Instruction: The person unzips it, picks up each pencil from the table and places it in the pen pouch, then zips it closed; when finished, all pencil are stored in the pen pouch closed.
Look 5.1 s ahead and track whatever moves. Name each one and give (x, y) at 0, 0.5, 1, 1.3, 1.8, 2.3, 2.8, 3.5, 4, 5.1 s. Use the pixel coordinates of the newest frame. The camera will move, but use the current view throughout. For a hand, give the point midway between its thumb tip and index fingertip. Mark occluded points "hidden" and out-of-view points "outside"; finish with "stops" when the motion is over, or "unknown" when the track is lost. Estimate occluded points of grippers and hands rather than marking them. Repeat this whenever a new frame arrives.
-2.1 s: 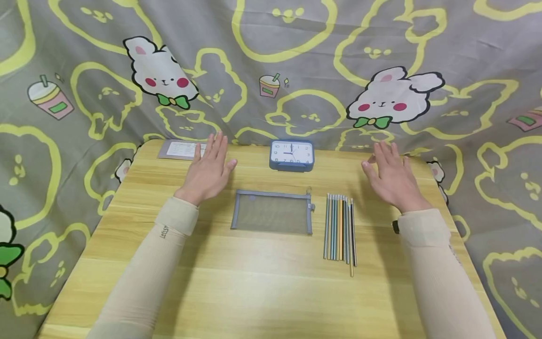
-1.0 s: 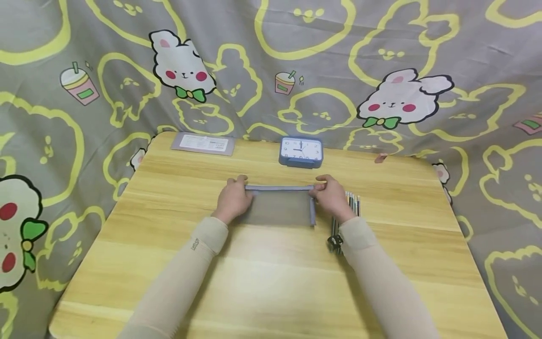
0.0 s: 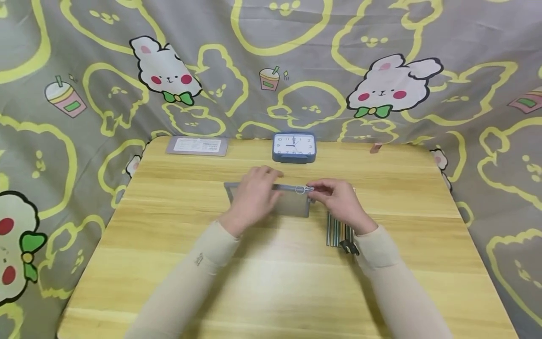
gray mesh zipper pouch: (271, 201) (265, 199) (263, 200) (272, 200) (277, 200) (285, 198) (289, 199) (287, 198) (286, 207) (277, 223)
left hand: (280, 183) (303, 189) (295, 191) (282, 192) (263, 192) (241, 192) (236, 194) (270, 196) (280, 212) (237, 209)
right hand: (309, 191) (308, 191) (307, 193) (312, 193) (317, 193) (327, 191) (335, 193) (329, 197) (323, 200) (311, 211)

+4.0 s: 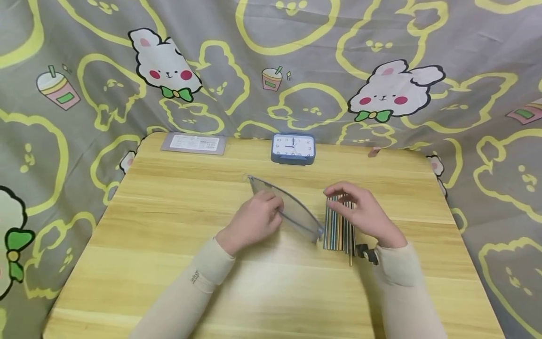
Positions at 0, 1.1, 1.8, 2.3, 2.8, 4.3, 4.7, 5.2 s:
gray mesh zipper pouch: (285, 209) (276, 225) (288, 217) stops
dark blue pencil: hidden hidden (355, 223) (355, 223) (356, 223) (291, 218) (288, 219) (277, 221)
left hand: (279, 214) (236, 210) (265, 216) stops
right hand: (323, 203) (311, 214) (344, 206) (362, 208) (357, 210) (286, 205) (284, 205) (323, 200)

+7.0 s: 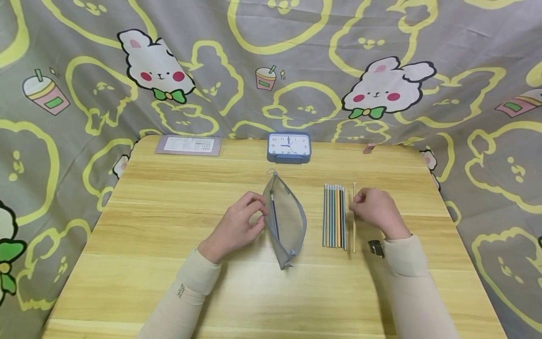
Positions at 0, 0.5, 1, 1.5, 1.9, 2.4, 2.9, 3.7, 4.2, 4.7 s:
pale yellow pencil: (354, 218) (313, 216) (289, 219) (287, 218) (277, 222) stops
light blue pencil: (345, 218) (345, 218) (345, 218) (345, 218) (345, 218) (345, 218) (345, 218) (346, 219) (346, 211) (296, 210)
right hand: (353, 207) (312, 204) (287, 206) (283, 204) (284, 199) (314, 193) (348, 208) (345, 208) (343, 200) (292, 200)

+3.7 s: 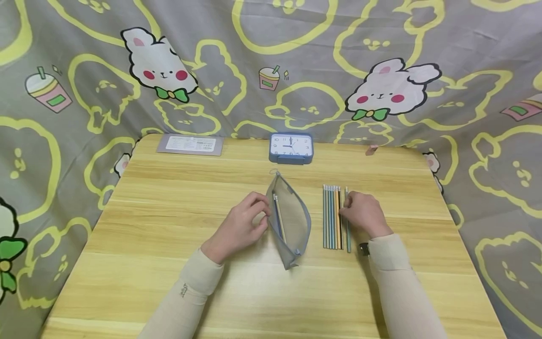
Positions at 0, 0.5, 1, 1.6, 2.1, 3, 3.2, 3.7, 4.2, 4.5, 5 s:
light blue pencil: (348, 220) (349, 213) (299, 212) (293, 213) (292, 213) (278, 221) (277, 221) (275, 221) (274, 219) (279, 218) (273, 218)
right hand: (347, 210) (345, 202) (295, 201) (290, 201) (289, 201) (320, 197) (335, 201) (346, 207) (349, 209) (350, 209) (343, 200)

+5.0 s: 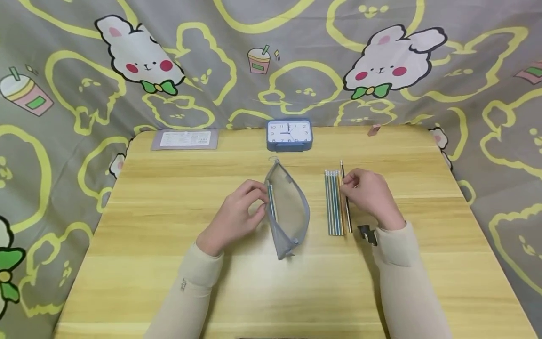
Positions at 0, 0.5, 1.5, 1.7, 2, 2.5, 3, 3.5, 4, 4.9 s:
black pencil: (346, 197) (292, 201) (284, 208) (273, 210) stops
orange pencil: (342, 204) (342, 204) (342, 204) (342, 204) (342, 204) (342, 204) (340, 204) (340, 195) (319, 193) (284, 203)
right hand: (346, 187) (292, 189) (282, 195) (285, 191) (313, 179) (346, 186) (342, 192) (343, 186) (318, 181) (283, 192)

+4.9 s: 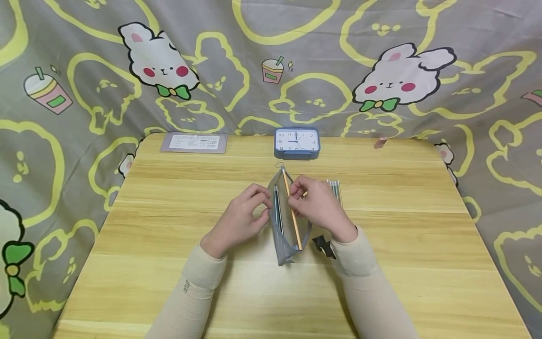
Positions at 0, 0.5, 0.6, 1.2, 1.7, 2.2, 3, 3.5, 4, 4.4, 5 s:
orange pencil: (292, 209) (292, 209) (292, 209) (282, 214) stops
pale yellow pencil: (343, 213) (343, 213) (343, 213) (343, 213) (343, 213) (343, 213) (339, 213) (342, 203) (327, 201) (294, 208) (292, 211)
right hand: (291, 199) (292, 197) (292, 197) (296, 196) (336, 191) (343, 194) (344, 205) (342, 196) (327, 195) (295, 202) (292, 205)

